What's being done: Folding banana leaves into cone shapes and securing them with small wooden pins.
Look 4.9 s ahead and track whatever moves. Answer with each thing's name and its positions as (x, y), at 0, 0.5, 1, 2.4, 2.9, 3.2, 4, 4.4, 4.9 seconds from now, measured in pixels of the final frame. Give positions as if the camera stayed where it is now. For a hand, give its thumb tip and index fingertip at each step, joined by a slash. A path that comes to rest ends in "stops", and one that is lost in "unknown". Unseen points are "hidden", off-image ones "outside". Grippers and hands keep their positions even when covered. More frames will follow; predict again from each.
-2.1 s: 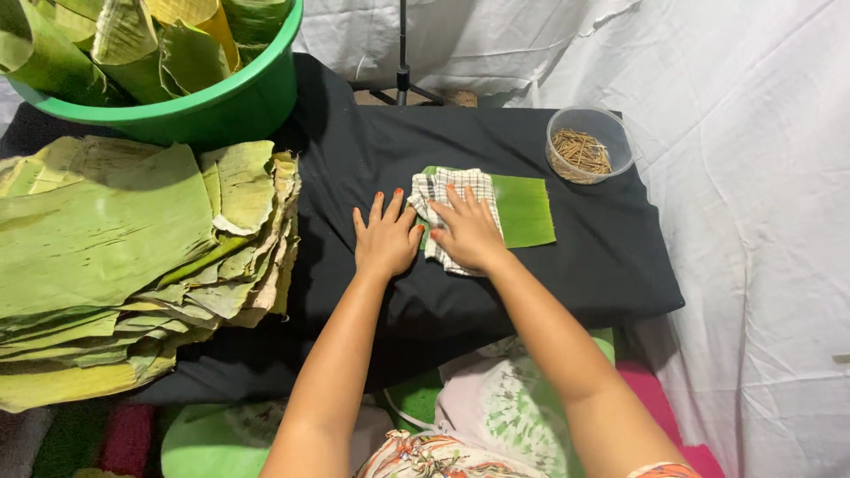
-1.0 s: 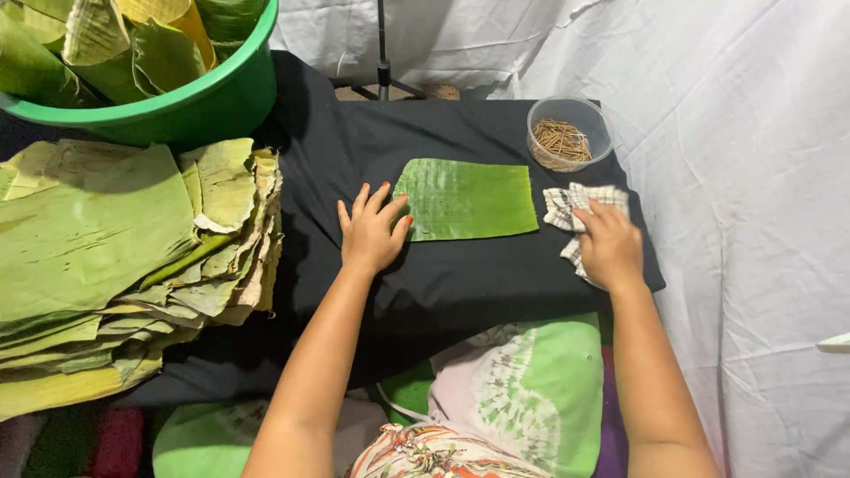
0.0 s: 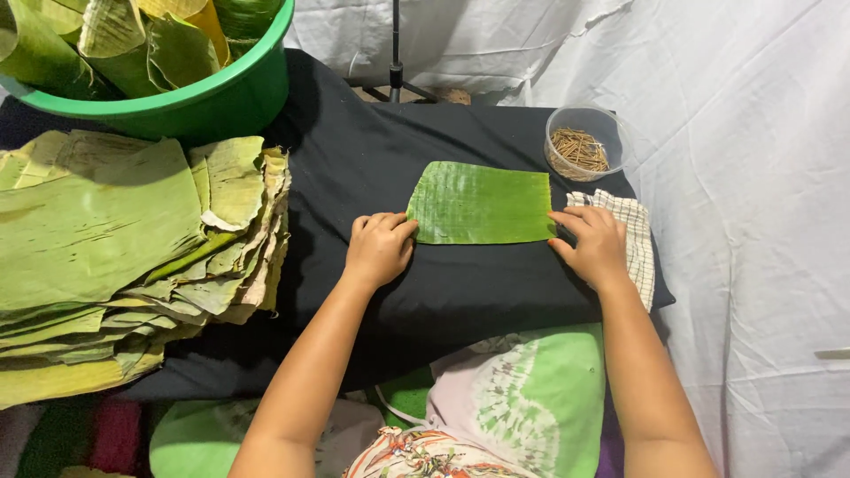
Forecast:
small glossy banana leaf: (481, 206) (478, 203) (469, 207) (459, 213) (452, 206) (452, 204) (452, 202) (456, 207) (461, 216)
left hand: (410, 240)/(417, 225) (400, 229)/(410, 225) (385, 219)/(391, 213) (402, 217)/(388, 199) (390, 198)/(382, 186) (391, 195)/(384, 185) (406, 208)/(391, 187) (401, 194)/(402, 169) (395, 206)/(424, 182)
right hand: (552, 242)/(550, 217) (553, 237)/(548, 227) (557, 221)/(552, 214) (525, 193)/(533, 170) (519, 198)/(518, 189) (519, 198)/(518, 189) (523, 201)/(516, 189) (532, 203)/(515, 190) (524, 199)/(515, 189)

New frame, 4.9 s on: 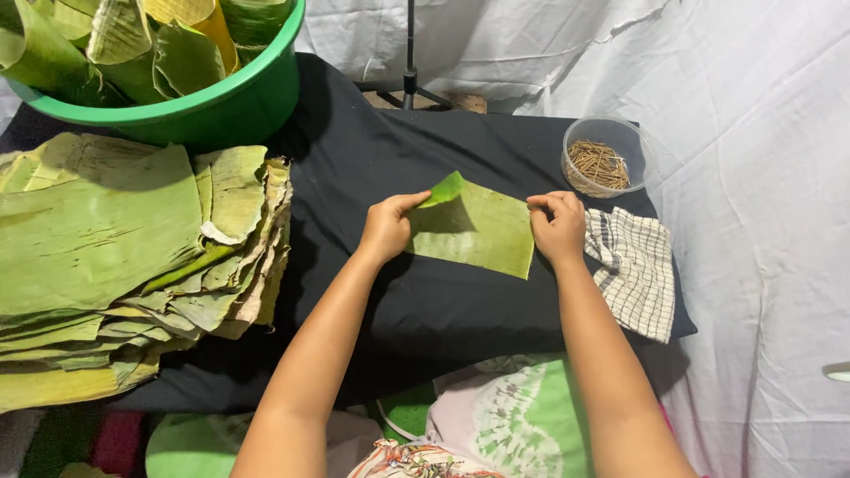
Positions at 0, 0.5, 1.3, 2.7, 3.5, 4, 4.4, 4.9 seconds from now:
small glossy banana leaf: (469, 230) (466, 221) (477, 222) (480, 217) stops
left hand: (400, 218)/(431, 195) (403, 211)/(405, 177) (462, 254)/(433, 202) (459, 295)/(477, 274) (474, 270)/(474, 271) (444, 226)/(446, 222) (428, 220)/(427, 226) (429, 220)/(427, 226)
right hand: (535, 214)/(527, 204) (534, 213)/(527, 206) (534, 210)/(526, 207) (488, 218)/(488, 197) (492, 216)/(493, 192) (492, 219)/(491, 194) (502, 211)/(491, 196) (494, 220)/(507, 215)

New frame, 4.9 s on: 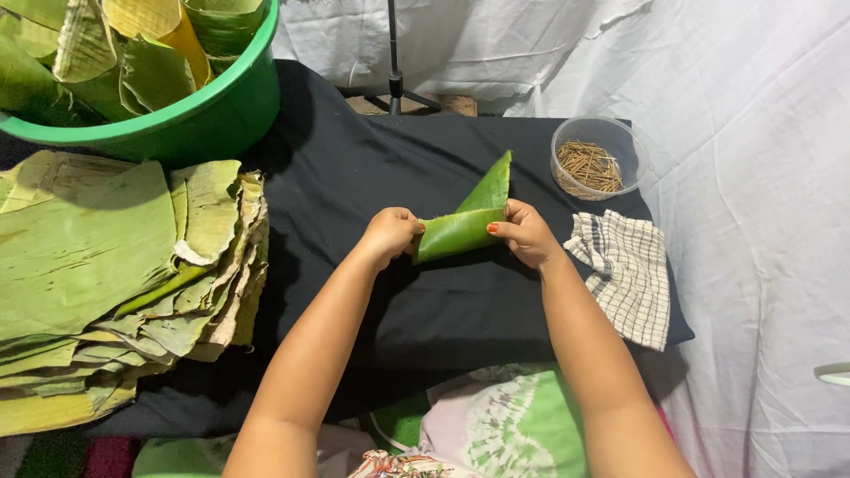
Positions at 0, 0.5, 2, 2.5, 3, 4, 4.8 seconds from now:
small glossy banana leaf: (471, 222) (471, 227) (489, 217) (486, 209) (487, 176) (474, 167) (438, 189)
left hand: (420, 229)/(418, 235) (424, 227)/(425, 234) (472, 267)/(472, 263) (454, 235)/(466, 247) (456, 227)/(456, 211) (474, 217)/(457, 215) (448, 221)/(435, 220)
right hand: (485, 229)/(499, 224) (488, 235)/(485, 201) (500, 221)/(499, 211) (503, 214)/(504, 207) (489, 207)/(505, 174) (480, 219)/(487, 182) (480, 222)/(478, 197)

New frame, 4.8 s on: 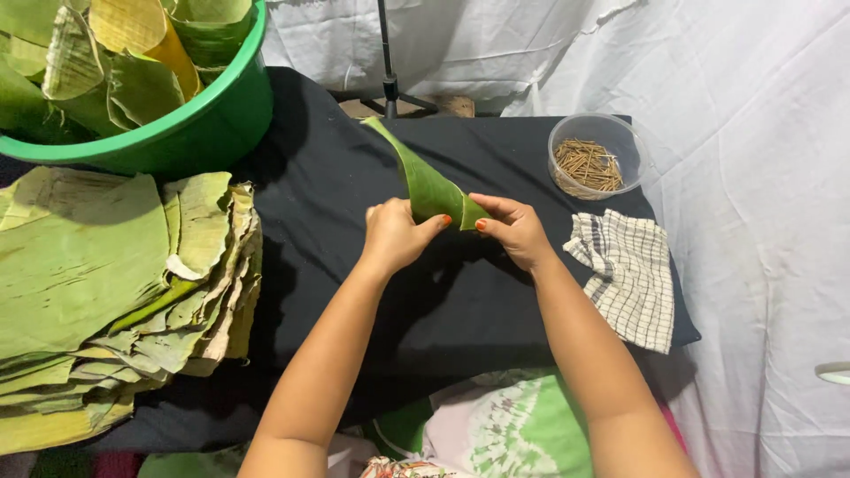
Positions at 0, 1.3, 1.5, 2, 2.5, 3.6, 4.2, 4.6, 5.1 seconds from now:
small glossy banana leaf: (433, 191) (427, 205) (430, 205) (434, 204) (478, 168) (493, 172) stops
left hand: (444, 223)/(431, 223) (440, 195)/(432, 198) (445, 189)/(437, 196) (450, 202)/(439, 202) (500, 162)/(485, 164) (514, 167)/(502, 170) stops
right hand: (477, 224)/(475, 197) (447, 225)/(442, 197) (452, 218)/(442, 201) (476, 220)/(449, 209) (563, 172)/(565, 155) (568, 155)/(570, 154) (541, 162)/(550, 169) (539, 160)/(545, 170) (535, 163)/(543, 171)

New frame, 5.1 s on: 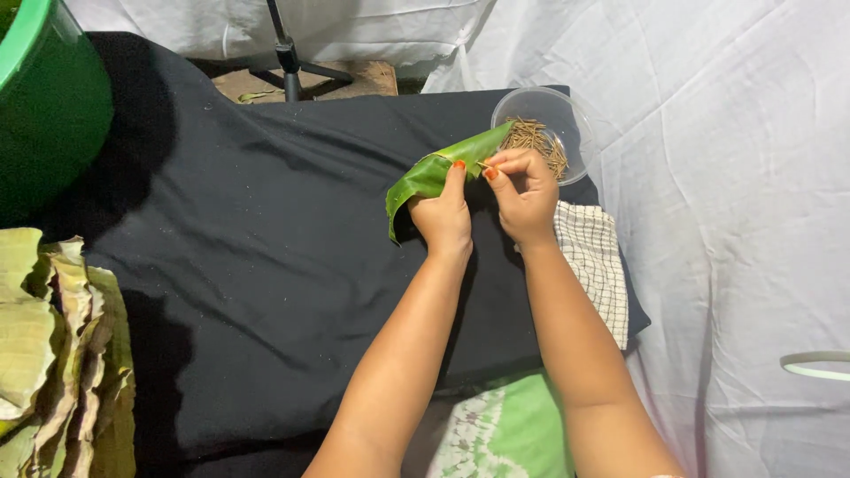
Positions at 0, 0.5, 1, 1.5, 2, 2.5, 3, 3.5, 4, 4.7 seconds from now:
small glossy banana leaf: (441, 169) (443, 162) (445, 163) (445, 162) (468, 166) (475, 138) (449, 90) (526, 114) (548, 138) (343, 149)
small wooden pin: (482, 165) (482, 162) (486, 164) (477, 168) (509, 177) (534, 157) (488, 148) hidden hidden hidden
left hand: (462, 162)/(447, 163) (459, 160)/(443, 158) (465, 161)/(451, 158) (462, 166)/(450, 162) (471, 161)/(461, 159) (411, 148)/(447, 155) (498, 171)/(474, 141) (502, 188)/(489, 150) (517, 216)/(495, 169) (284, 214)/(338, 201)
right hand: (489, 164)/(498, 173) (489, 166)/(502, 169) (494, 168)/(502, 166) (504, 162)/(509, 160) (522, 148)/(522, 145) (558, 139)/(554, 146) (493, 166)/(498, 172) (525, 192)/(529, 141) (609, 143)/(534, 105) (388, 117)/(304, 80)

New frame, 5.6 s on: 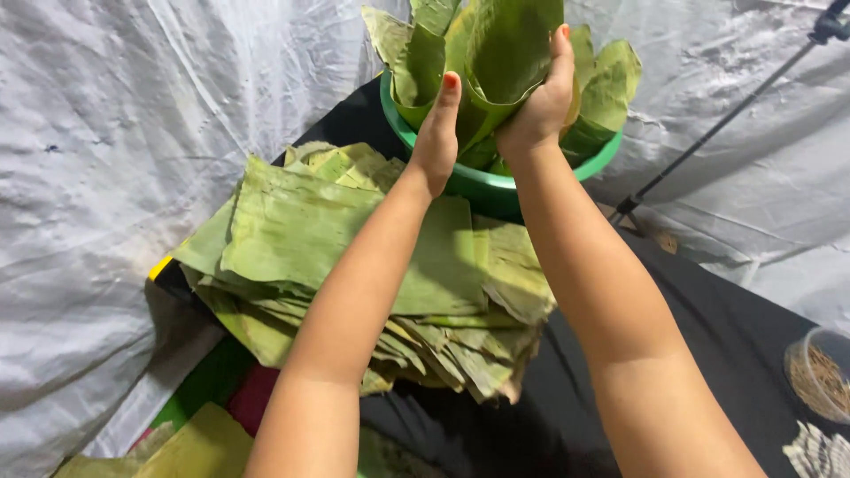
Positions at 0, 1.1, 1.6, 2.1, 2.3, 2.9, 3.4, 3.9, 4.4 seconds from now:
small glossy banana leaf: (498, 73) (457, 89) (452, 105) stops
large pale banana leaf: (348, 242) (348, 242) (348, 242) (348, 242) (334, 245) (342, 240) (354, 260) (546, 339) (745, 413)
left hand: (449, 82)/(461, 69) (420, 112)/(413, 87) (355, 180)/(338, 163) (254, 259)/(222, 243) (247, 261)/(211, 240) (237, 263)/(220, 253) (210, 246)/(195, 239) (361, 288)/(351, 274) (547, 354)/(546, 333)
right hand: (566, 35)/(530, 13) (473, 119)/(461, 107) (464, 161)/(451, 152) (461, 273)/(469, 256) (464, 282)/(472, 262) (453, 288)/(464, 281) (493, 270)/(498, 266) (639, 366)/(645, 362) outside

